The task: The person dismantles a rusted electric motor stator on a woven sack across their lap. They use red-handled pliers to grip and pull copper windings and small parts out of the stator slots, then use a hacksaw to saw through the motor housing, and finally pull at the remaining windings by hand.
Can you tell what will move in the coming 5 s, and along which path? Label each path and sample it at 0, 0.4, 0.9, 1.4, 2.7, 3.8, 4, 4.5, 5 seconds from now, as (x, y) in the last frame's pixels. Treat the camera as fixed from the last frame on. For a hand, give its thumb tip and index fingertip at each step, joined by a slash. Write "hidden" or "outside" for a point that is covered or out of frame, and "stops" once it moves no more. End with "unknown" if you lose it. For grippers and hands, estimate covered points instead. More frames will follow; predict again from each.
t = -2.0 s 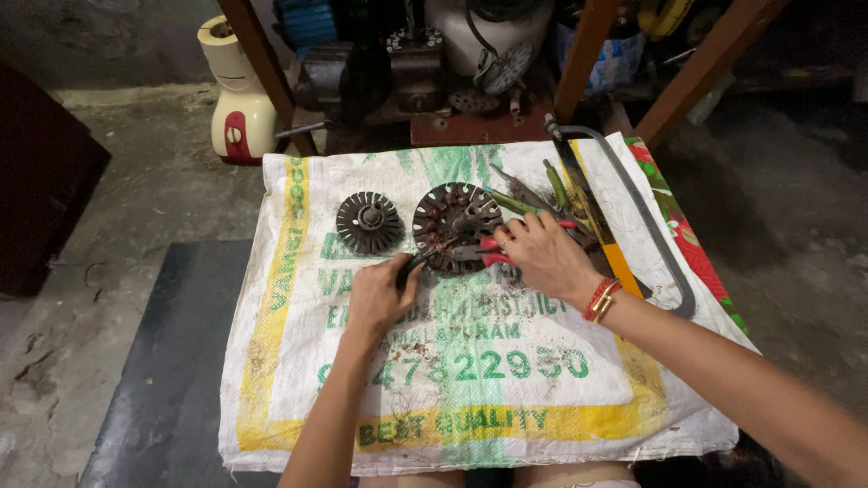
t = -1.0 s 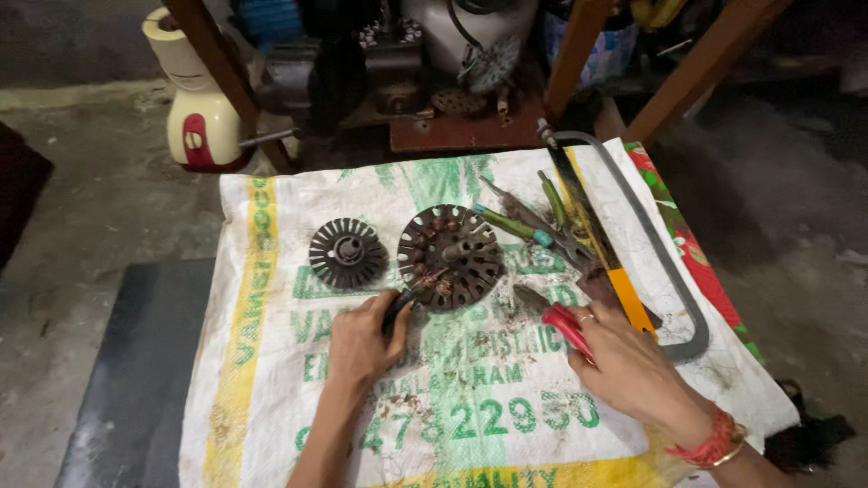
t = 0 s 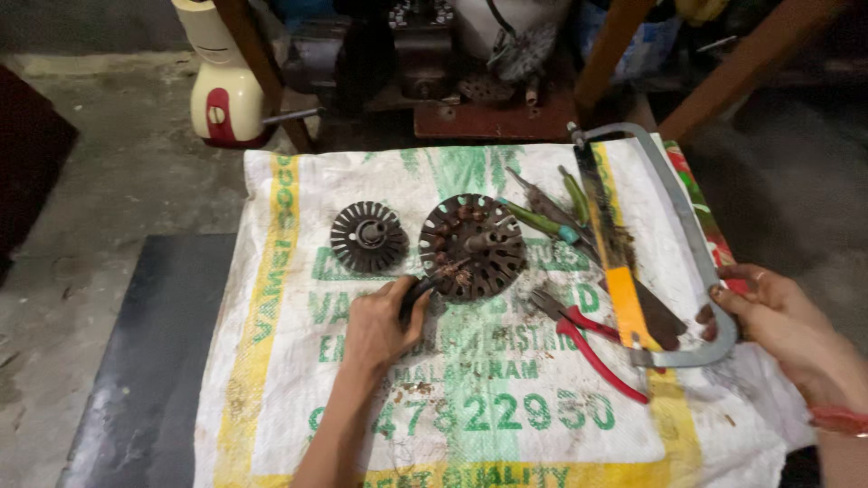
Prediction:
grey hacksaw with orange blade: (648, 251) (693, 212) (476, 208) (475, 233) (478, 233) (487, 206) (482, 202) (479, 203) (479, 235)
black-handled screwdriver: (415, 290) (412, 288) (414, 274) (430, 285) stops
left hand: (424, 296)/(414, 286) (423, 287)/(415, 276) (421, 276)/(415, 268) (437, 289)/(426, 269) (436, 294)/(431, 276) stops
right hand: (714, 295)/(719, 280) (774, 322)/(755, 306) (549, 284)/(553, 252) (525, 275)/(528, 249) (526, 297)/(537, 266) (519, 284)/(529, 256) (511, 283)/(523, 254) (511, 283)/(523, 256) (513, 319)/(522, 289)

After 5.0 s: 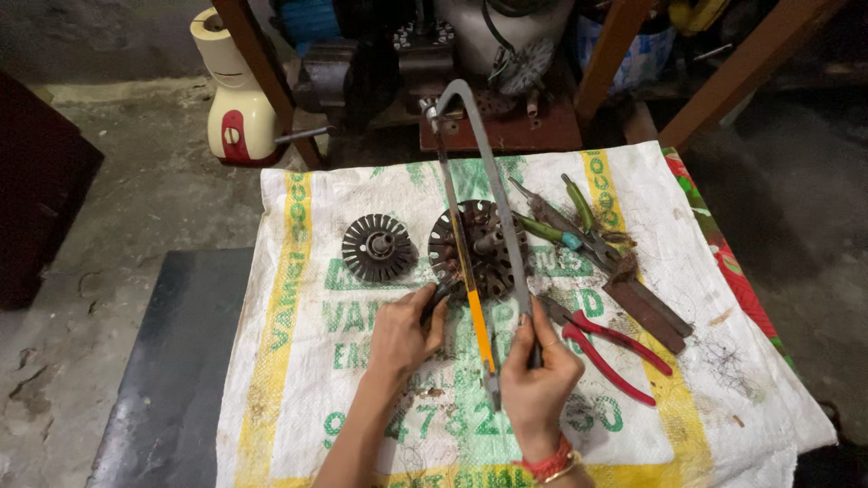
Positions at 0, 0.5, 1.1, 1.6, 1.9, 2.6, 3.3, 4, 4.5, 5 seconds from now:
grey hacksaw with orange blade: (484, 244) (483, 219) (482, 197) (490, 238) (487, 205) (485, 209) (474, 226) (461, 239) (465, 238) (468, 243)
left hand: (439, 303)/(435, 285) (440, 305)/(433, 286) (440, 303)/(438, 285) (438, 299)/(430, 281) (437, 302)/(432, 284) (436, 298)/(429, 283) (425, 295)/(419, 281) (429, 290)/(427, 283) (434, 295)/(408, 273) (449, 219)/(420, 219)
right hand: (520, 326)/(529, 296) (520, 303)/(531, 274) (520, 275)/(529, 247) (529, 317)/(539, 289) (521, 279)/(530, 253) (521, 277)/(529, 249) (506, 272)/(511, 246) (477, 301)/(485, 267) (493, 301)/(494, 278) (495, 293)/(479, 316)

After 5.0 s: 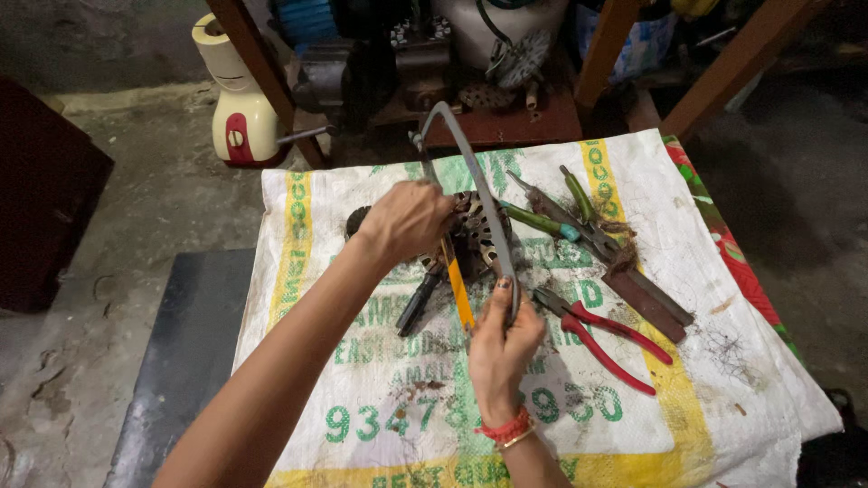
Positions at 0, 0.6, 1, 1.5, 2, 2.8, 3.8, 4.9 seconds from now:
grey hacksaw with orange blade: (469, 237) (464, 221) (465, 222) (462, 235) (466, 217) (464, 217) (456, 209) (460, 224)
left hand: (450, 214)/(422, 215) (441, 225)/(427, 228) (449, 224)/(429, 226) (441, 225)/(427, 230) (445, 232)/(431, 231) (448, 223)/(435, 228) (452, 225)/(435, 230) (453, 232)/(435, 232)
right hand: (497, 286)/(482, 310) (483, 305)/(478, 286) (478, 305)/(474, 289) (477, 323)/(478, 296) (481, 290)/(476, 281) (479, 298)/(481, 276) (472, 300)/(477, 274) (483, 320)/(489, 292)

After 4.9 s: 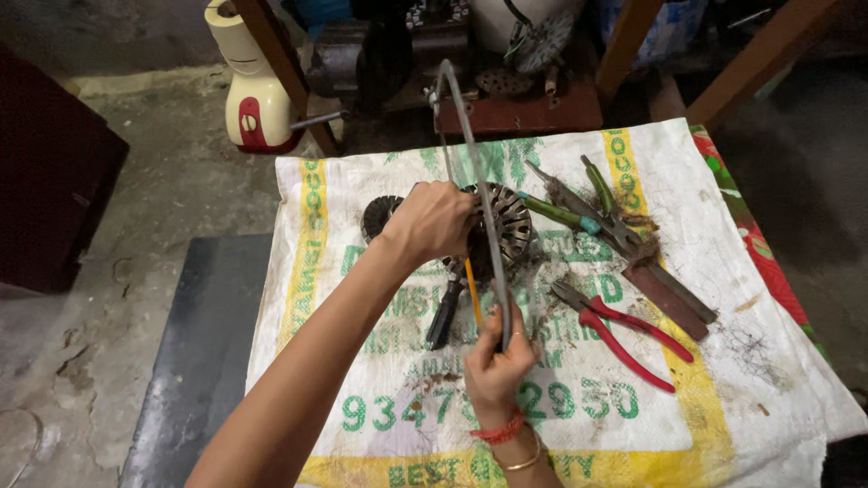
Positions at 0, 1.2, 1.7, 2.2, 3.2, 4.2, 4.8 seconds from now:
grey hacksaw with orange blade: (475, 214) (482, 217) (481, 221) (480, 231) (479, 210) (479, 217) (480, 218)
right hand: (496, 310)/(503, 283) (509, 304)/(503, 290) (503, 310)/(496, 300) (504, 317)/(498, 302) (499, 290)/(488, 291) (503, 302)/(502, 283) (507, 302)/(508, 278)

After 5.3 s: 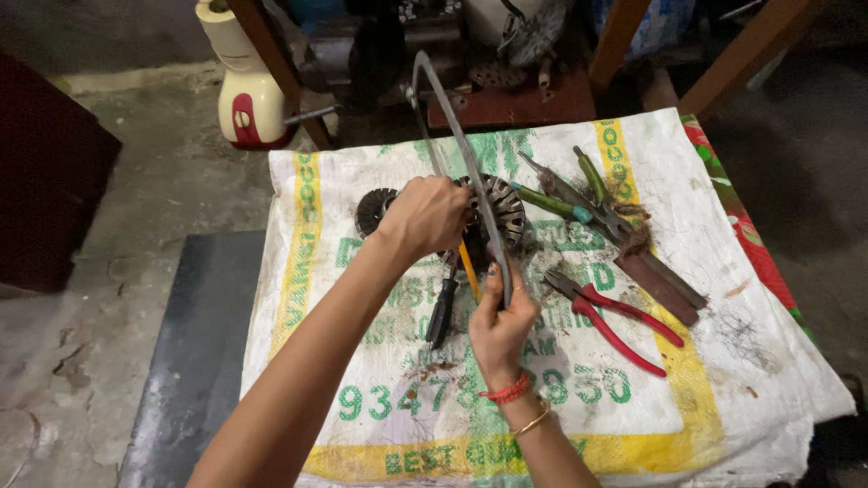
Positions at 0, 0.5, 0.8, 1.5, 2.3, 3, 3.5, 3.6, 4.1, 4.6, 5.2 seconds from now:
red-handled pliers: (598, 310) (598, 310) (598, 310) (598, 310) (598, 310) (598, 310) (583, 289) (565, 265) (529, 244) (564, 277) (541, 300)
grey hacksaw with orange blade: (465, 190) (477, 217) (466, 181) (485, 230) (669, 223) (683, 231) stops
black-handled screwdriver: (443, 300) (443, 300) (443, 300) (443, 300) (445, 294) (434, 286) (444, 281) (445, 280) (469, 283) stops
left hand: (457, 213)/(446, 215) (456, 210)/(441, 215) (455, 209)/(440, 218) (454, 214)/(442, 210) (453, 310)/(437, 286) (437, 298)/(428, 285) (450, 286)/(439, 273) (450, 288)/(439, 271) (468, 295)/(459, 273) (468, 286)/(456, 296) (467, 287)/(456, 299)
right hand: (491, 271)/(491, 250) (504, 310)/(503, 286) (488, 269)/(487, 247) (517, 323)/(509, 300) (803, 287)/(752, 276) (613, 346)/(637, 295) (588, 318)/(600, 299) (572, 296)/(578, 275) (556, 262)/(533, 221) (577, 303)/(571, 305) (564, 317)/(552, 314)

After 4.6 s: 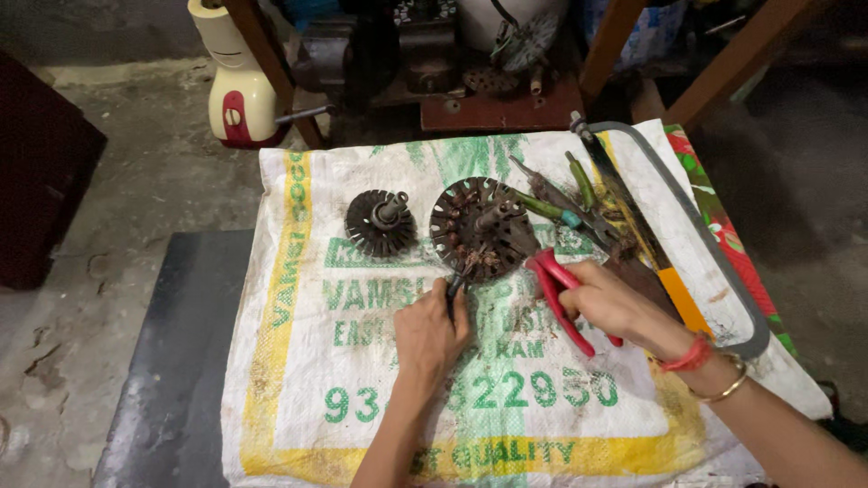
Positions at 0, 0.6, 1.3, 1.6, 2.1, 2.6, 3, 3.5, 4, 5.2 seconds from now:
red-handled pliers: (553, 282) (530, 305) (517, 304) (520, 299) (526, 277) (536, 272) (535, 303) (522, 306) (531, 302) (526, 294)
right hand: (566, 308)/(560, 310) (552, 322)/(541, 319) (532, 322)/(527, 328) (531, 308)/(522, 321) (557, 297)/(545, 275) (566, 285)/(544, 253) (539, 326)/(515, 330) (534, 330)/(531, 341) (545, 316)/(548, 334) (545, 302)/(527, 334)

